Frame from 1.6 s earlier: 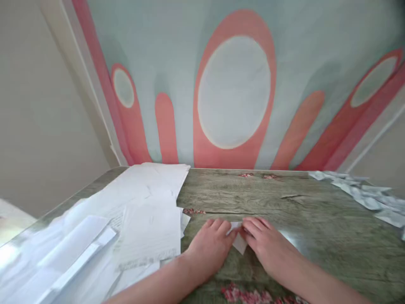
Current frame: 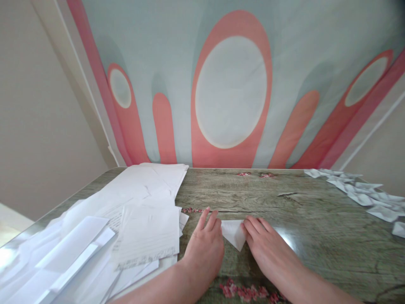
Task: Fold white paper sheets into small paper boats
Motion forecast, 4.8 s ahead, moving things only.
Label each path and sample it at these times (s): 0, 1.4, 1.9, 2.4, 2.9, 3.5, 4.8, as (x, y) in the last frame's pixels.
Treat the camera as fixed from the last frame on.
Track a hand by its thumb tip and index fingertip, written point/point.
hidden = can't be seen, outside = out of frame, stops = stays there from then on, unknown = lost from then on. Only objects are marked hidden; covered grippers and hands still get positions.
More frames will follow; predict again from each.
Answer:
small folded white paper: (234, 232) (238, 239) (239, 242) (236, 232) (234, 228) stops
left hand: (221, 242)/(221, 233) (224, 234)/(222, 224) (227, 241)/(220, 228) (226, 230)/(224, 228) (221, 231)/(229, 232) (229, 237)/(229, 239) (223, 226)/(225, 228)
right hand: (254, 238)/(243, 229) (251, 236)/(251, 232) (250, 240)/(252, 237) (246, 225)/(247, 228) (250, 230)/(247, 236) (246, 234)/(248, 240) (246, 228)/(253, 233)

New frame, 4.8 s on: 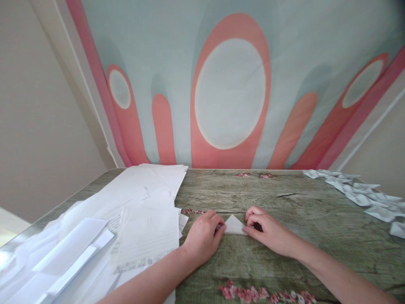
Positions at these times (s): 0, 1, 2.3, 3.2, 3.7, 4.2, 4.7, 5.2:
left hand: (223, 227)/(225, 229) (249, 277)/(240, 231) (249, 278)/(241, 231) (250, 276)/(241, 231) (249, 269)/(241, 232) (247, 268)/(241, 232) (248, 266)/(242, 229) (240, 258)/(228, 231)
right hand: (246, 229)/(253, 234) (246, 227)/(253, 234) (247, 226)/(247, 224) (245, 238)/(239, 235) (248, 236)/(244, 233) (258, 231)/(254, 234) (247, 237)/(241, 234) (248, 236)/(241, 232)

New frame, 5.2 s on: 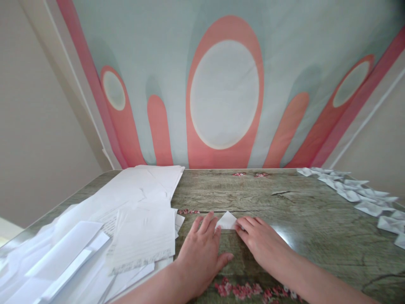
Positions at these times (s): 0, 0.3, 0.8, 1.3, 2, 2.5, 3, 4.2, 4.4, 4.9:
small folded white paper: (227, 222) (226, 221) (225, 208) (224, 207) (224, 208) (228, 210) (230, 210) (233, 207) stops
left hand: (235, 256)/(224, 230) (227, 248)/(217, 228) (303, 287)/(310, 272) (308, 296)/(329, 300) (276, 288)/(272, 280) (230, 216)/(224, 201) (228, 218)/(223, 209) (231, 212)/(231, 212) stops
right hand: (243, 235)/(237, 230) (244, 235)/(236, 230) (248, 219)/(231, 217) (247, 218)/(229, 214) (244, 217)/(229, 215) (240, 216)/(234, 209) (241, 217)/(234, 207) (249, 209)/(246, 208) stops

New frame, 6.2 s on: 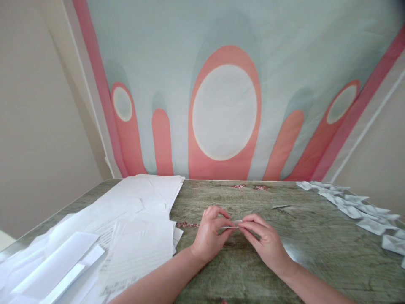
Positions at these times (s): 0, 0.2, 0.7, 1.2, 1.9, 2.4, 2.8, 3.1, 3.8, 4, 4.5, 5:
small folded white paper: (234, 225) (235, 224) (235, 208) stops
left hand: (232, 228)/(237, 228) (233, 228)/(235, 226) (219, 211)/(218, 211) (220, 207)/(219, 211) (221, 210)/(219, 208) (222, 212)/(221, 209) (224, 213)/(222, 213) (224, 215)/(223, 216) (224, 215)/(224, 218) (225, 216)/(224, 219) (226, 216)/(223, 216) (227, 214)/(223, 215)
right hand: (243, 231)/(237, 228) (244, 229)/(240, 229) (249, 216)/(247, 218) (248, 217)/(247, 219) (248, 217)/(247, 219) (249, 217)/(247, 218) (250, 216)/(248, 218) (251, 215)/(250, 215) (250, 215)/(248, 215) (250, 215)/(249, 217) (251, 214)/(250, 213) (250, 215)/(249, 210)

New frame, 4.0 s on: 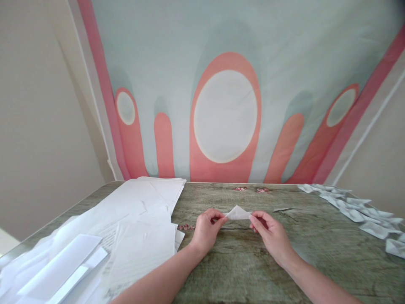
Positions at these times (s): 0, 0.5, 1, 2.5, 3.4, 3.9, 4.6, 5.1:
left hand: (226, 219)/(226, 222) (227, 219)/(225, 219) (229, 217)/(225, 218) (229, 218)/(226, 219) (228, 217)/(225, 217) (226, 215)/(222, 210) (226, 217)/(227, 213) (227, 218)/(230, 217)

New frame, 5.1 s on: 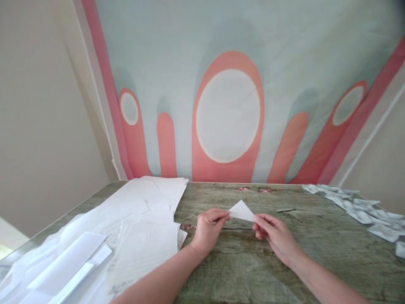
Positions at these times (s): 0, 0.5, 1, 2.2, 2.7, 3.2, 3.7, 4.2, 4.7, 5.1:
small folded white paper: (241, 212) (239, 214) (238, 216) (238, 212) (240, 215) (238, 226) (239, 227) (241, 227) (241, 228) (242, 232)
left hand: (230, 218)/(233, 216) (228, 215)/(224, 215) (229, 218)/(229, 222) (227, 217)/(224, 211) (231, 223)/(228, 214) (239, 243)/(240, 213) (237, 237)/(240, 215) (245, 241)/(241, 216) (245, 240)/(242, 218) (236, 238)/(241, 219)
right hand: (256, 218)/(253, 222) (253, 220)/(251, 226) (252, 219)/(250, 222) (253, 217)/(253, 223) (255, 217)/(253, 221) (249, 225)/(248, 231) (248, 234)/(246, 221) (247, 236)/(243, 230) (247, 234)/(242, 227) (252, 230)/(244, 226)

